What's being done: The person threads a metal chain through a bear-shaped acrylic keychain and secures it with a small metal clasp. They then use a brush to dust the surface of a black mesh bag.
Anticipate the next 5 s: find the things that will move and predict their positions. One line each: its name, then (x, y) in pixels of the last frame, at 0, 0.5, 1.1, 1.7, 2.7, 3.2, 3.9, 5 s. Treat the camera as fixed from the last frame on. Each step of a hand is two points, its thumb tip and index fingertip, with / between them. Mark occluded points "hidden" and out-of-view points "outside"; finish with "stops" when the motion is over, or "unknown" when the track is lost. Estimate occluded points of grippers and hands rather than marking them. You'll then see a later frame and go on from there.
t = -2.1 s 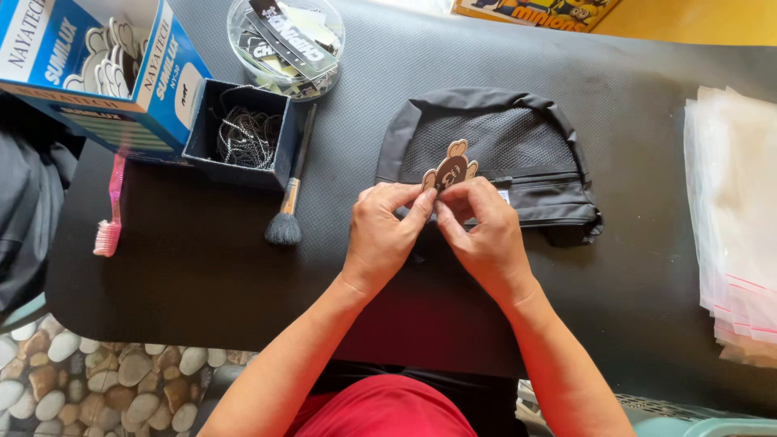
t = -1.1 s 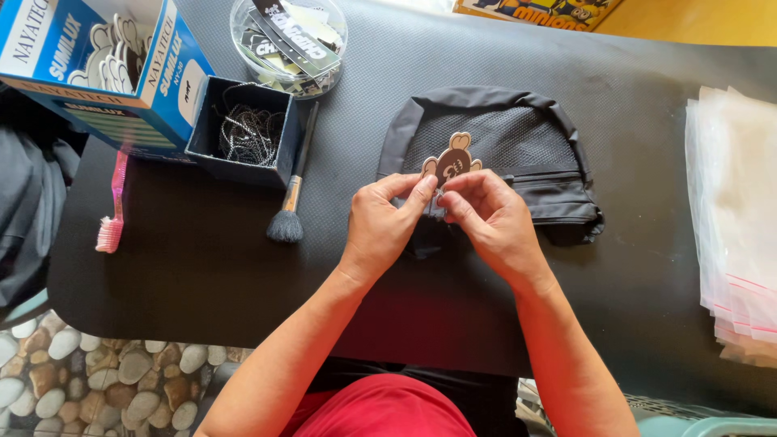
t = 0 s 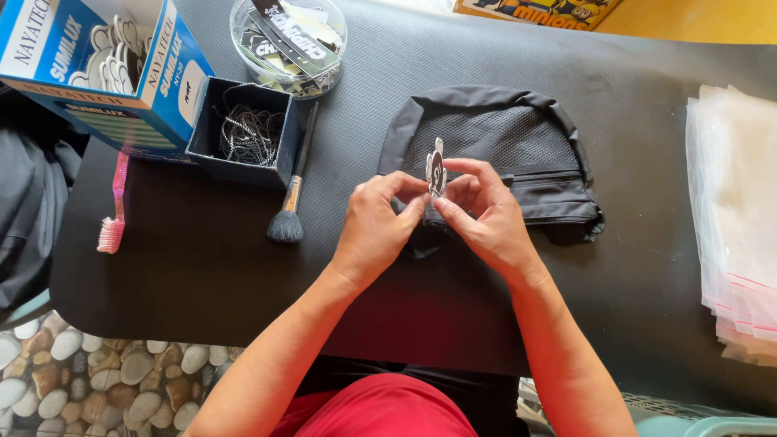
bear-shaped keychain tag: (436, 171) (422, 174) (418, 170) (415, 170) (411, 173) (407, 176) (414, 188) (430, 208)
left hand: (428, 199)/(431, 188) (424, 193)/(422, 187) (420, 192)/(421, 184) (422, 194)/(426, 184) (406, 214)/(423, 196) (410, 213)/(426, 196) (413, 210)/(411, 206) (423, 215)/(424, 212)
right hand: (436, 203)/(444, 162) (424, 200)/(432, 182) (421, 196)/(427, 184) (426, 188)/(428, 184) (425, 194)/(424, 192) (426, 184)/(432, 189) (429, 194)/(431, 191) (446, 192)/(446, 191)

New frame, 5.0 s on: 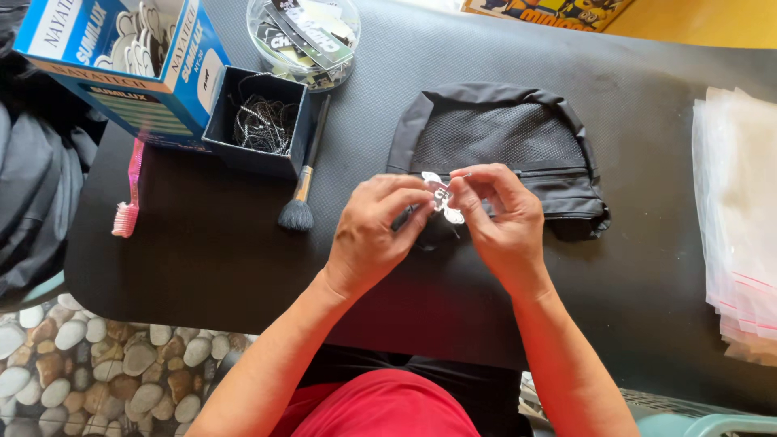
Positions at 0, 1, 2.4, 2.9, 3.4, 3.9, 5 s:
thin metal ball chain: (442, 194) (455, 193) (454, 197) (468, 195) (456, 199) (446, 206) (437, 200)
left hand: (433, 204)/(435, 201) (450, 202)/(454, 190) (454, 203)/(458, 198) (455, 206)/(456, 200) (447, 209)/(450, 204) (441, 212)/(445, 205) (437, 206)/(432, 203)
right hand: (456, 182)/(456, 181) (451, 201)/(458, 192) (467, 201)/(458, 196) (487, 197)/(480, 199) (457, 211)/(462, 207) (452, 207)/(450, 212) (446, 205)/(449, 203)

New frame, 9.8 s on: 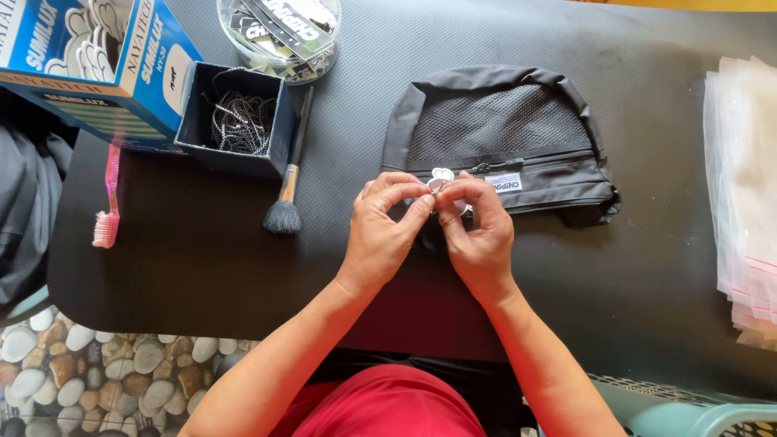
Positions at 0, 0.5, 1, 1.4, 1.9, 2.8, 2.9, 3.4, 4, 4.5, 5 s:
left hand: (431, 199)/(433, 196) (433, 203)/(432, 198) (433, 202)/(429, 197) (436, 204)/(434, 192) (431, 200)/(429, 198) (430, 188)/(430, 188) (431, 190)/(431, 189) (436, 194)/(435, 194) (439, 193)/(436, 191) (437, 189)/(436, 189) (446, 189)/(446, 188)
right hand: (438, 196)/(445, 195) (435, 196)/(451, 203) (439, 196)/(465, 221) (436, 198)/(463, 222) (438, 198)/(454, 207) (432, 194)/(437, 190) (433, 193)/(438, 189) (441, 193)/(443, 193) (444, 200)/(448, 200) (442, 197)/(447, 200) (458, 189)/(460, 193)

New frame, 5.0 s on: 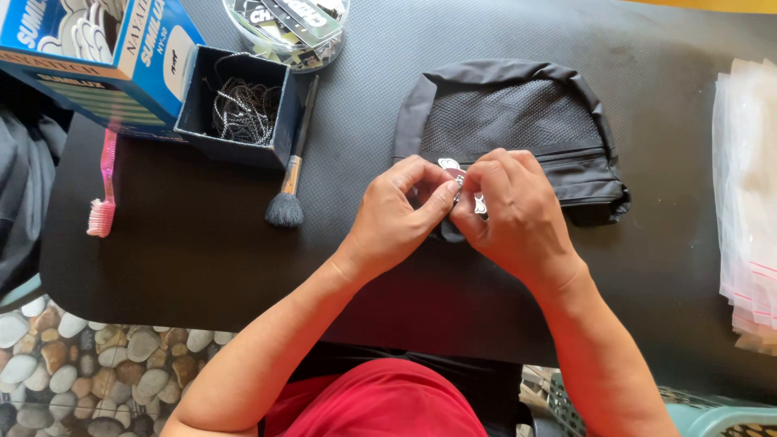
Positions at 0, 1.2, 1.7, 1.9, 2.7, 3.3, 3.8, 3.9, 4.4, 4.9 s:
left hand: (456, 185)/(454, 184) (453, 182)/(455, 183) (455, 185)/(457, 187) (454, 187)/(455, 189) (461, 195)/(462, 195) (462, 188)/(463, 188) (463, 185)/(466, 184) (461, 185)/(464, 184) (465, 188)/(467, 183) (467, 206)/(473, 178)
right hand: (467, 186)/(469, 190) (457, 199)/(468, 189) (460, 197)/(460, 194) (460, 196)/(464, 196) (466, 199)/(473, 194) (468, 200)/(471, 196) (464, 196)/(465, 191) (465, 197)/(467, 191) (465, 200)/(468, 194) (470, 204)/(471, 196)

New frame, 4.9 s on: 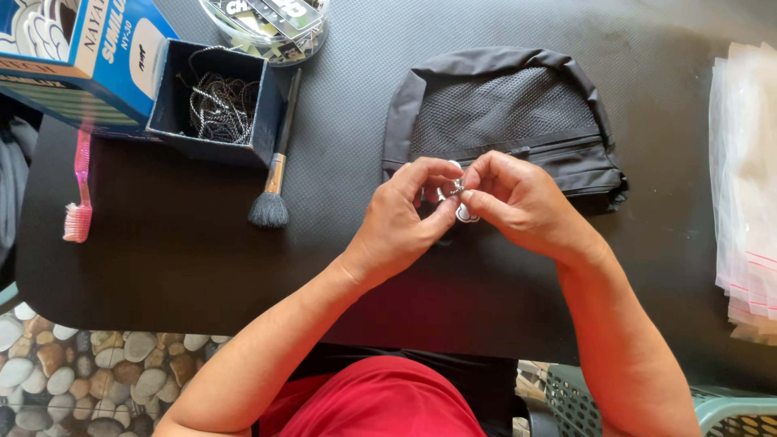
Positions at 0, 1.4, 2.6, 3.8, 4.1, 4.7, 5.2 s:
thin metal ball chain: (458, 189) (459, 189) (451, 178) (475, 181) (475, 183) (464, 192) (469, 194)
left hand: (455, 202)/(461, 173) (457, 195)/(456, 181) (443, 171)/(443, 160) (471, 195)/(467, 186) (468, 195)/(467, 188) (465, 199)/(464, 198) (455, 198)/(452, 199)
right hand: (459, 200)/(460, 191) (455, 204)/(459, 194) (452, 198)/(454, 178) (486, 167)/(487, 171) (483, 173)/(490, 174) (472, 201)/(465, 191) (488, 199)/(478, 194)

